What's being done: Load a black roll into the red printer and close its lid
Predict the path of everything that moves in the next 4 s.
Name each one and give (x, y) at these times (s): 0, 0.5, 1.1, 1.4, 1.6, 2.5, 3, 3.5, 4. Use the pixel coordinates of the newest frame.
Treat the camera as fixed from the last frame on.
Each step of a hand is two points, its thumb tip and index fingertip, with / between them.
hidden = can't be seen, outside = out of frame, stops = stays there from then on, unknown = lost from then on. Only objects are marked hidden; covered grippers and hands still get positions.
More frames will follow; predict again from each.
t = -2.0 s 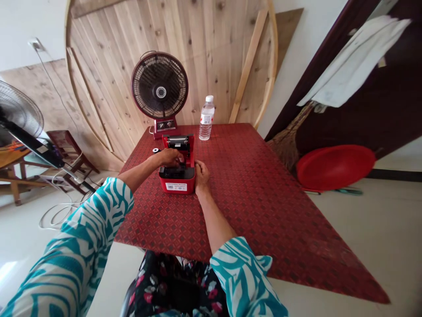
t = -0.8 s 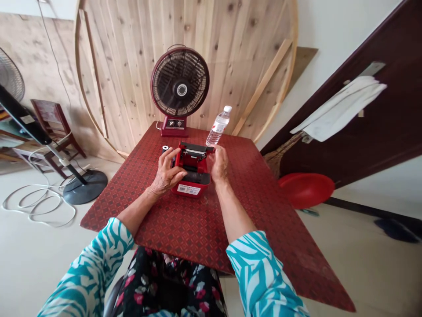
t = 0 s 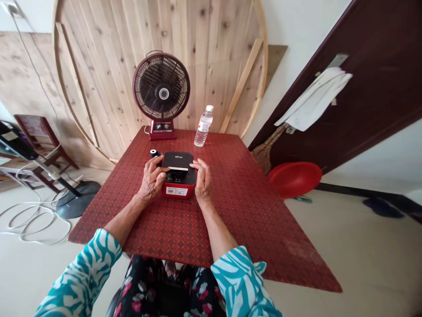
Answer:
left hand: (164, 175)/(170, 171) (155, 176)/(160, 159) (157, 172)/(161, 161) (149, 163)/(142, 156) (155, 164)/(144, 155) (157, 168)/(157, 166) (162, 173)/(164, 166) (160, 175)/(159, 168) (158, 167)/(158, 165)
right hand: (202, 169)/(192, 165) (202, 170)/(200, 163) (203, 170)/(203, 164) (202, 169)/(201, 163) (201, 169)/(200, 164) (198, 169)/(194, 165) stops

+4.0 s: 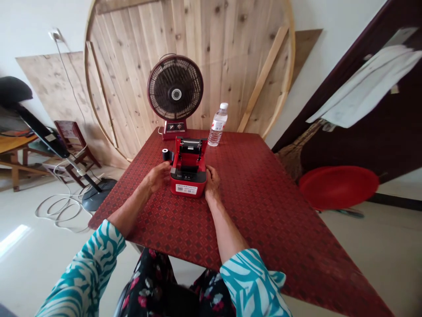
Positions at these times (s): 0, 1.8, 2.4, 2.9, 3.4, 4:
black roll with white core: (189, 160) (191, 163) (194, 158) (159, 159) (161, 161) (161, 161)
black roll with white core: (166, 154) (166, 154) (166, 154) (166, 154) (167, 154) (156, 138)
left hand: (168, 165)/(168, 163) (188, 164)/(193, 164) (195, 162)/(194, 159) (162, 161)/(157, 156) (164, 152)/(164, 151) (154, 140)/(154, 136)

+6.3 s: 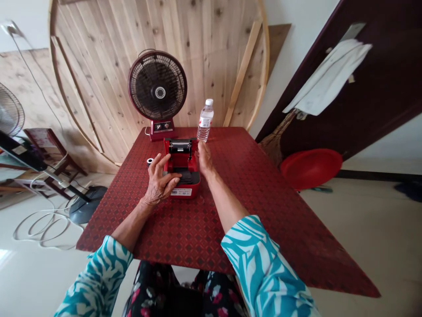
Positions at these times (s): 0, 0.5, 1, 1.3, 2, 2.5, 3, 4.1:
red printer's hinged black-topped lid: (181, 146) (181, 161) (181, 161) (181, 146) stops
left hand: (177, 179)/(179, 177) (167, 175)/(169, 164) (157, 171)/(165, 167) (157, 167)/(155, 171) (166, 172)/(160, 174) stops
right hand: (202, 140)/(192, 141) (205, 163)/(194, 164) (204, 165)/(194, 164) (207, 165)/(202, 162) (202, 165)/(197, 163) stops

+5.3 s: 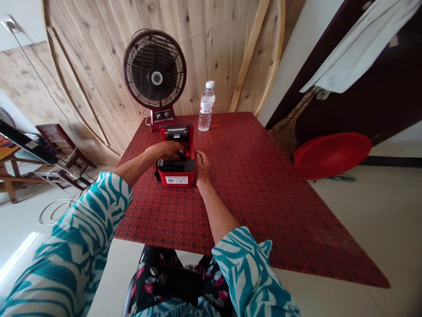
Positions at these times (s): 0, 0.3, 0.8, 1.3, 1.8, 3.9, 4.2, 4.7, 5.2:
red printer's hinged black-topped lid: (177, 133) (177, 133) (177, 133) (177, 133) (177, 133) (177, 133) (178, 143) (178, 148) (178, 148)
black roll with white core: (149, 154) (149, 154) (149, 154) (149, 154) (145, 148) (174, 154) stops
black roll with white core: (175, 154) (178, 151) (140, 149) (143, 168) stops
left hand: (178, 154)/(182, 150) (175, 156)/(183, 151) (146, 154)/(141, 144) (141, 159)/(141, 151) (148, 153)/(147, 147) (172, 169)/(175, 165) (172, 171)/(171, 168) (166, 169)/(168, 158) (167, 177)/(163, 156)
right hand: (197, 154)/(193, 152) (197, 154)/(193, 152) (197, 154)/(193, 152) (198, 155)/(194, 152) (197, 154)/(193, 152) (197, 131)/(192, 129) (199, 132)/(189, 137) (201, 150)/(190, 152) (201, 151)/(190, 154)

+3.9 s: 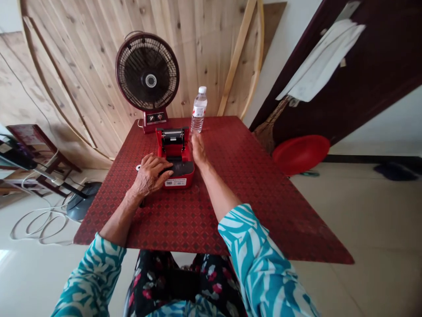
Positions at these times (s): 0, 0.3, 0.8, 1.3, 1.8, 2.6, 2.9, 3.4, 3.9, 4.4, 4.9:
red printer's hinged black-topped lid: (173, 137) (175, 146) (175, 151) (175, 151) (176, 136) (178, 149) (175, 151) (173, 153) stops
left hand: (172, 172)/(173, 168) (171, 175)/(170, 171) (165, 172)/(166, 161) (166, 180)/(161, 159) (169, 179)/(162, 157) (154, 144)/(165, 147) (159, 159)/(168, 160) (148, 155)/(161, 158) (136, 162)/(138, 160) (142, 161)/(144, 158) (162, 161)/(163, 161)
right hand: (193, 135)/(188, 132) (196, 136)/(185, 140) (198, 153)/(187, 155) (198, 154)/(187, 156) (198, 153)/(189, 154) (202, 152)/(197, 143) (201, 155)/(190, 152) (201, 157)/(189, 157) (199, 158)/(189, 157) stops

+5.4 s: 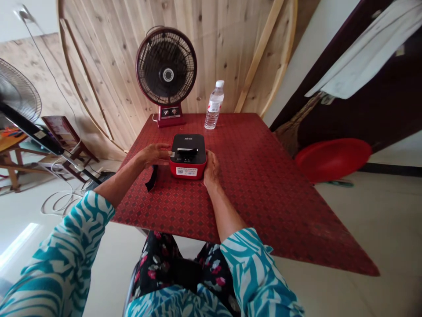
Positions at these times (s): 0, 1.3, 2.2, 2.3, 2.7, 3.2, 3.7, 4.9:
black roll with white core: (188, 150) (188, 150) (186, 148) (187, 146) (188, 142) (161, 139) (161, 143) (161, 143)
black roll with white core: (155, 167) (155, 167) (155, 167) (155, 167) (155, 167) (155, 167) (155, 167) (186, 146)
left hand: (173, 153)/(171, 148) (169, 150)/(167, 146) (184, 152)/(190, 152) (184, 151)/(191, 148) (184, 149)/(188, 142) (163, 143)/(160, 137) (150, 150)/(149, 144) (184, 150)/(191, 151)

